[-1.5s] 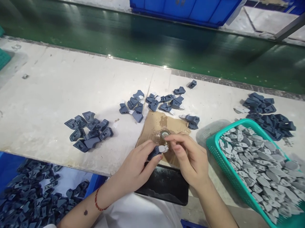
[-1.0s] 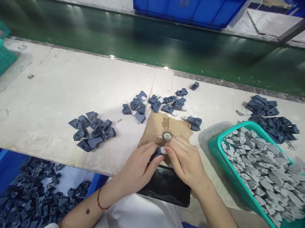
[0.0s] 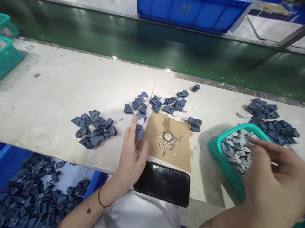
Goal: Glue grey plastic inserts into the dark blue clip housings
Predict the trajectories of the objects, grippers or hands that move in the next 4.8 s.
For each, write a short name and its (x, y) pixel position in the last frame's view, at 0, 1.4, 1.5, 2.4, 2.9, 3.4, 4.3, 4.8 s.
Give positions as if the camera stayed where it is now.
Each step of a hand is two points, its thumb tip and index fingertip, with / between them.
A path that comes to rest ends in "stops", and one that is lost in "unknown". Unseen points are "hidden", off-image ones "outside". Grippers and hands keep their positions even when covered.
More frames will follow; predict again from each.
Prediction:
dark blue clip housing: (139, 132) (134, 112) (134, 112) (134, 112) hidden hidden hidden hidden
dark blue clip housing: (108, 124) (112, 129) (111, 129) (153, 149) (154, 148) (154, 148) (150, 147) (155, 149)
grey plastic insert: hidden hidden hidden (222, 151) (221, 148) (173, 137) (176, 137) (176, 137)
left hand: (146, 140)/(135, 117) (116, 129)/(117, 123) (115, 127)/(117, 124) (156, 151)/(158, 144) (157, 151)/(155, 146) (158, 151)/(161, 145) (151, 146)/(157, 139) (156, 150)/(160, 145)
right hand: (245, 149)/(236, 144) (226, 153)/(217, 149) (227, 154)/(217, 149) (227, 150)/(224, 150) (223, 147)/(226, 146) (175, 137)/(174, 140) (181, 137)/(178, 138) (179, 137)/(176, 139)

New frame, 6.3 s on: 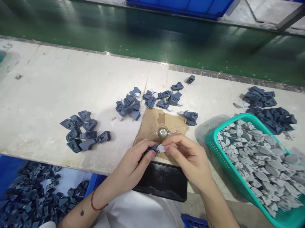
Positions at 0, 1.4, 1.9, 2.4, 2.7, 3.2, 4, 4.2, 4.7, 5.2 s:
dark blue clip housing: (152, 150) (151, 150) (152, 152) (170, 130) (178, 117) (175, 116) stops
grey plastic insert: (161, 149) (152, 139) (152, 142) (175, 120) (182, 109) (175, 109) stops
dark blue clip housing: (103, 137) (103, 137) (103, 137) (103, 137) (103, 137) (103, 137) (103, 137) (103, 137) (103, 140) (143, 147)
grey plastic insert: hidden hidden hidden hidden hidden hidden hidden hidden (218, 135) (173, 134)
left hand: (154, 150)/(163, 150) (152, 148)/(153, 150) (153, 148)/(149, 156) (152, 148)/(158, 146) (153, 149)/(159, 151) (151, 148)/(158, 150) (137, 152)/(148, 155) (109, 144)/(112, 136) (106, 145)/(105, 134) (149, 149)/(149, 139)
right hand: (164, 146)/(162, 149) (147, 147)/(147, 134) (148, 149)/(149, 139) (160, 130)/(167, 121) (169, 118)/(183, 96) (225, 116)/(214, 110) (220, 132)/(220, 134) (219, 135)/(220, 136) (219, 128)/(219, 128) (174, 128)/(176, 137)

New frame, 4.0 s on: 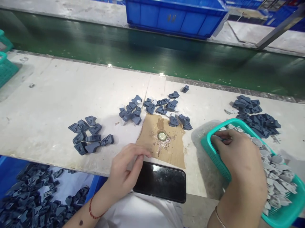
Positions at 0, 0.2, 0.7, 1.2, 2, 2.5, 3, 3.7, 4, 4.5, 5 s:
dark blue clip housing: (108, 141) (108, 141) (109, 142) (145, 147) (149, 148) (149, 151) (149, 147) (151, 152) (151, 152) (150, 152) (149, 150)
grey plastic insert: hidden hidden (208, 136) (171, 137) (161, 135) (169, 136) (170, 136) (159, 148) (158, 148) (156, 148) (153, 143)
left hand: (139, 153)/(149, 155) (114, 146)/(117, 138) (111, 146)/(110, 136) (150, 149)/(150, 141) (152, 152)/(146, 149) (155, 152)/(149, 152) (152, 150)/(151, 143) (159, 155)/(152, 151) (158, 154)/(153, 151) (157, 153)/(152, 151) (155, 152)/(148, 148)
right hand: (213, 135)/(214, 138) (213, 138)/(214, 139) (209, 130)/(209, 130) (172, 131)/(174, 139) (161, 133)/(165, 141) (170, 130)/(173, 140) (170, 130)/(173, 140) (158, 139)/(163, 152) (158, 141)/(165, 154) (157, 142)/(162, 155) (151, 158)/(147, 132)

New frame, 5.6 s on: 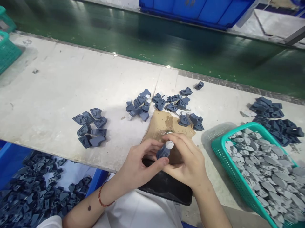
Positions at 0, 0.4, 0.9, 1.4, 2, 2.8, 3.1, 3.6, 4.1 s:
dark blue clip housing: (163, 153) (185, 131) (196, 119) (194, 113) stops
grey plastic insert: (169, 145) (195, 126) hidden hidden hidden hidden hidden hidden hidden
dark blue clip housing: (99, 132) (99, 132) (99, 132) (99, 132) (97, 135) (95, 137) (95, 139) (134, 149) (154, 141)
grey plastic insert: hidden hidden hidden hidden hidden (235, 147) (243, 146) (193, 140) (176, 135)
left hand: (167, 157)/(164, 149) (159, 150)/(165, 149) (159, 150)/(165, 152) (158, 150)/(165, 152) (110, 138)/(109, 128) (102, 136)/(106, 137) (102, 138)/(103, 139) (134, 136)/(135, 143) (155, 145)/(155, 137)
right hand: (159, 152)/(163, 139) (174, 131)/(195, 111) (195, 127)/(192, 126) (191, 128)/(188, 120) (226, 146)/(223, 141) (231, 145)/(228, 142) (242, 146)/(241, 140) (195, 134)/(199, 142) (178, 131)/(182, 142)

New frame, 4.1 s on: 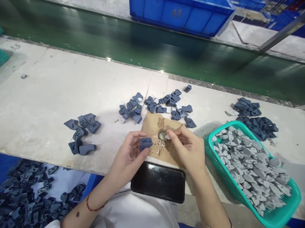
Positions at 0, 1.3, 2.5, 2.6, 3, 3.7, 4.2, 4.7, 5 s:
dark blue clip housing: (146, 143) (152, 149) (151, 152) (151, 152) (150, 152) (150, 148) (152, 154) (144, 144) (135, 132)
grey plastic insert: (167, 136) (170, 136) (160, 147) (160, 147) (158, 148) (152, 140) (155, 146) (144, 135) (145, 130)
left hand: (148, 147)/(148, 139) (151, 152)/(155, 147) (159, 156)/(156, 149) (158, 156)/(156, 150) (157, 155)/(155, 151) (155, 149)/(156, 146) (156, 152)/(155, 161) (149, 144)/(146, 138) (140, 141)/(128, 118)
right hand: (168, 132)/(173, 143) (171, 131)/(174, 142) (160, 140)/(166, 152) (160, 141)/(166, 153) (158, 144)/(165, 155) (155, 154)/(150, 133) (149, 153)/(149, 140) (148, 153)/(154, 126) (162, 143)/(167, 121)

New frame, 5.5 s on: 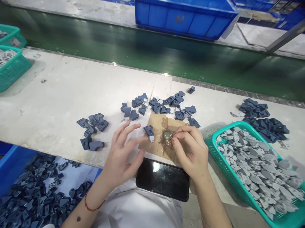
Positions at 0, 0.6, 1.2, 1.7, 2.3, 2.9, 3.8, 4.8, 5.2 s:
dark blue clip housing: (148, 130) (134, 123) stops
grey plastic insert: (152, 138) (137, 130) stops
dark blue clip housing: (96, 146) (96, 146) (96, 146) (94, 143) (142, 140) (152, 143) (154, 143) (155, 146) (156, 147)
grey plastic insert: hidden hidden hidden hidden (230, 141) (184, 134) (174, 135) (166, 135) (168, 140)
left hand: (140, 147)/(149, 139) (129, 137)/(133, 129) (104, 140)/(106, 128) (99, 138)/(102, 135) (146, 142)/(148, 133) (156, 145)/(160, 141) (158, 146)/(161, 144) (161, 150)/(162, 145) (162, 150)/(162, 147)
right hand: (175, 138)/(173, 141) (197, 139)/(193, 140) (217, 145)/(218, 144) (217, 143)/(216, 144) (229, 142)/(228, 132) (184, 130)/(181, 129) (174, 130)/(179, 139) (168, 129)/(175, 142) (166, 130)/(176, 145)

